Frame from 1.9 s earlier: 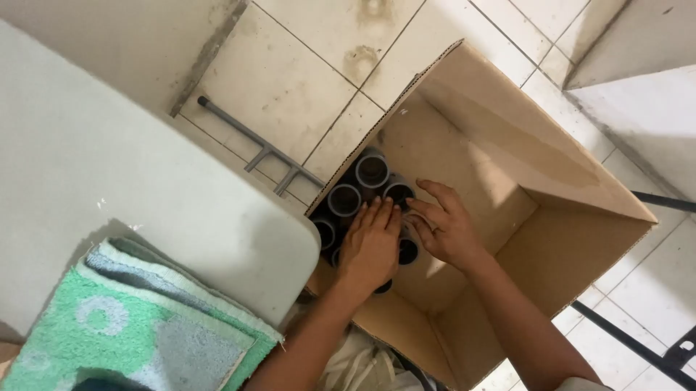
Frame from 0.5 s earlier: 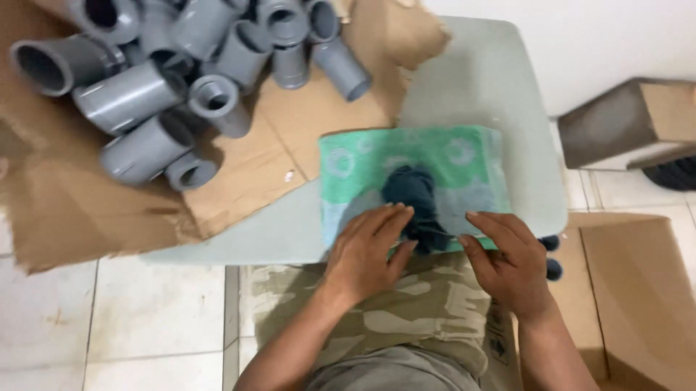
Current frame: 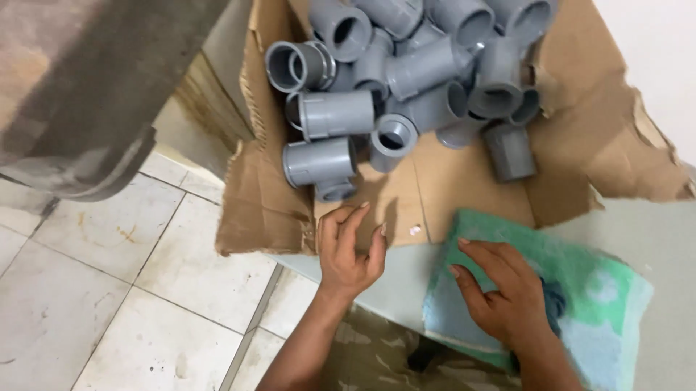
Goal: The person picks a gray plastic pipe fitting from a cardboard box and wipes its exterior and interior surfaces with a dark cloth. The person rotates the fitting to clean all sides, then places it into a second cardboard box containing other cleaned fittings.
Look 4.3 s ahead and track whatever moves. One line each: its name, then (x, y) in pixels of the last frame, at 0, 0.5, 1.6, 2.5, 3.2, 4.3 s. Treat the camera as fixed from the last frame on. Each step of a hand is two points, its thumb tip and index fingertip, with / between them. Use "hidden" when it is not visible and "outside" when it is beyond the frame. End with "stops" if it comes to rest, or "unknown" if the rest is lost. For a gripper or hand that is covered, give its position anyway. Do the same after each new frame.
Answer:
gray plastic pipe fitting: (335, 114) (335, 114) (318, 197) (421, 241) outside outside
dark blue cloth: (552, 304) (552, 304) (552, 304) (552, 304) (552, 304) outside
left hand: (378, 226)/(367, 206) (375, 237)/(322, 196) (389, 278)/(369, 236) (425, 295)/(414, 259) (577, 389)/(589, 348) (558, 363)/(577, 335)
right hand: (457, 266)/(461, 245) (388, 218)/(398, 179) (398, 244)/(421, 202) (447, 274)/(466, 237) (613, 376)/(660, 349) outside

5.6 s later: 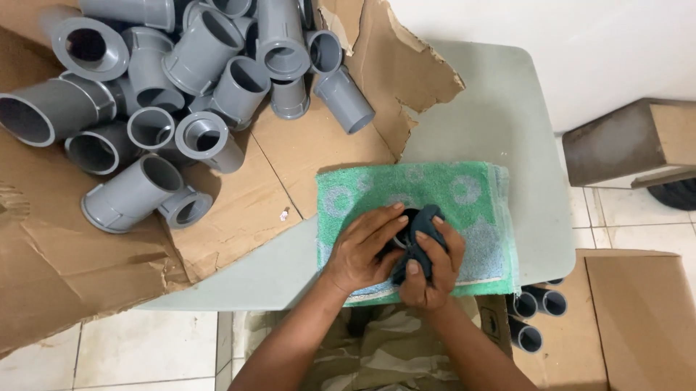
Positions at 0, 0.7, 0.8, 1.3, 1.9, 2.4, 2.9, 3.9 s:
left hand: (409, 249)/(409, 219) (396, 244)/(403, 219) (400, 247)/(407, 219) (403, 244)/(411, 229) (406, 251)/(415, 229) (404, 257)/(407, 241) (407, 259)/(404, 247) (395, 260)/(396, 253)
right hand: (414, 260)/(418, 237) (408, 263)/(409, 228) (403, 262)/(413, 231) (422, 232)/(422, 221) (417, 253)/(422, 241) (405, 247)/(409, 234) (409, 248)/(413, 236) (400, 241)/(398, 234)

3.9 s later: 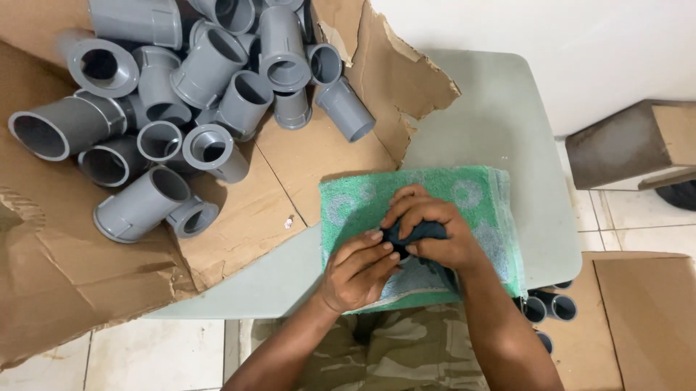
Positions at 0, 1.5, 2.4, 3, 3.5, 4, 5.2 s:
gray plastic pipe fitting: (396, 243) (393, 247) (396, 249) (396, 249) (400, 252) (399, 260) (397, 257)
dark blue cloth: (422, 235) (415, 249) (415, 258) (412, 261) (424, 263) (416, 266) (415, 266)
left hand: (398, 264)/(398, 257) (398, 268)/(398, 256) (402, 267)/(401, 257) (391, 267)/(396, 264) (384, 267)/(392, 265) (405, 278)/(404, 280) (403, 275)/(398, 281)
right hand: (402, 245)/(400, 238) (405, 248)/(410, 244) (413, 268)/(407, 241) (410, 262)/(400, 246) (404, 266)/(402, 256) (411, 287)/(406, 266) (403, 282)/(408, 264)

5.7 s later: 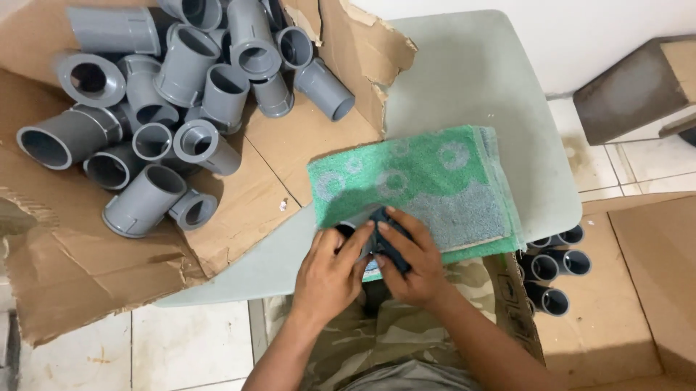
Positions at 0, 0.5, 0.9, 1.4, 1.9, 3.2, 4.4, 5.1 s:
gray plastic pipe fitting: (361, 230) (378, 242) (377, 236) (373, 239) (382, 240) (391, 240) stops
dark blue cloth: (389, 241) (409, 228) (402, 226) (382, 227) (405, 222) (394, 247) (396, 244) (411, 224)
left hand: (369, 253)/(372, 223) (389, 259)/(379, 227) (378, 259)/(368, 220) (368, 260)/(357, 222) (378, 260)/(369, 234) (384, 271)/(374, 246) (377, 264)/(365, 236) (383, 265)/(367, 240)
right hand: (378, 255)/(381, 227) (394, 240)/(395, 219) (392, 246)/(389, 221) (360, 253)/(363, 226) (399, 236)/(396, 218) (394, 274)/(386, 261) (387, 270)/(378, 254) (410, 242)/(402, 224)

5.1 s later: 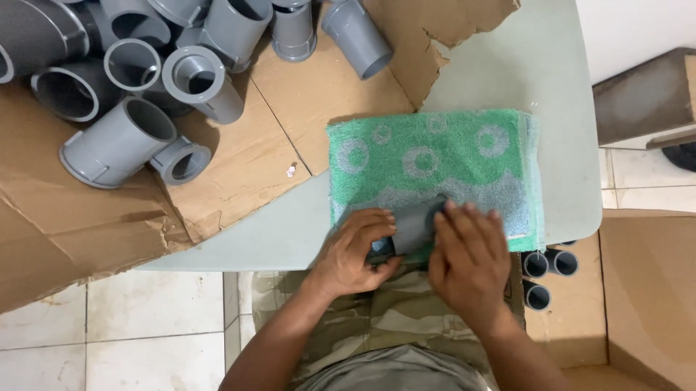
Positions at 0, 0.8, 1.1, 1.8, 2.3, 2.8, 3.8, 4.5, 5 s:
gray plastic pipe fitting: (413, 226) (417, 229) (411, 223) (418, 228) (420, 228) (415, 228) (406, 216) (413, 216) (416, 212)
dark blue cloth: (447, 217) (441, 223) (451, 225) (455, 231) (434, 226) (443, 228) (455, 220) (433, 208) (444, 200)
left hand: (402, 255)/(393, 227) (407, 258)/(400, 245) (392, 253)/(388, 222) (402, 255)/(397, 228) (401, 256)/(398, 235) (403, 251)/(401, 225) (396, 236)/(396, 208) (403, 235)/(410, 200) (400, 234)/(404, 200)
right hand: (443, 236)/(437, 216) (440, 237)/(438, 216) (394, 246)/(396, 217) (421, 250)/(427, 220) (422, 249)/(422, 225) (420, 231)/(428, 211) (400, 233)/(400, 201) (425, 221)/(425, 197) (434, 215)/(435, 192)

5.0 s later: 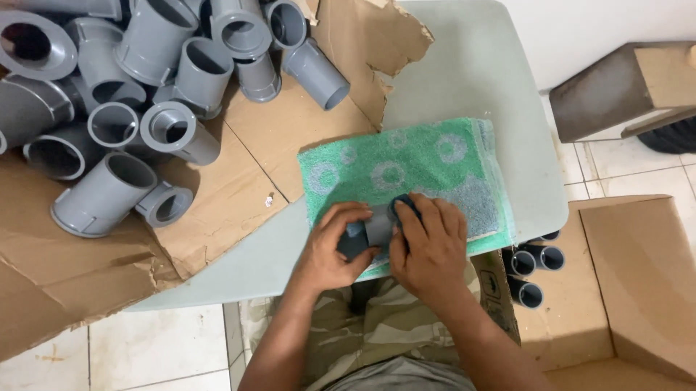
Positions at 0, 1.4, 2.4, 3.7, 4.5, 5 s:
gray plastic pipe fitting: (384, 225) (393, 222) (390, 229) (390, 231) (391, 237) (393, 227)
dark blue cloth: (406, 211) (401, 231) (416, 220) (411, 233) (410, 235) (422, 240)
left hand: (373, 248)/(370, 215) (372, 253)/(368, 212) (383, 253)/(377, 220) (377, 256)/(375, 234) (381, 261)/(372, 233) (368, 260)/(365, 229)
right hand: (399, 226)/(396, 204) (393, 252)/(380, 228) (408, 240)/(403, 212) (413, 248)/(410, 217) (403, 259)/(405, 230) (372, 261)/(369, 228)

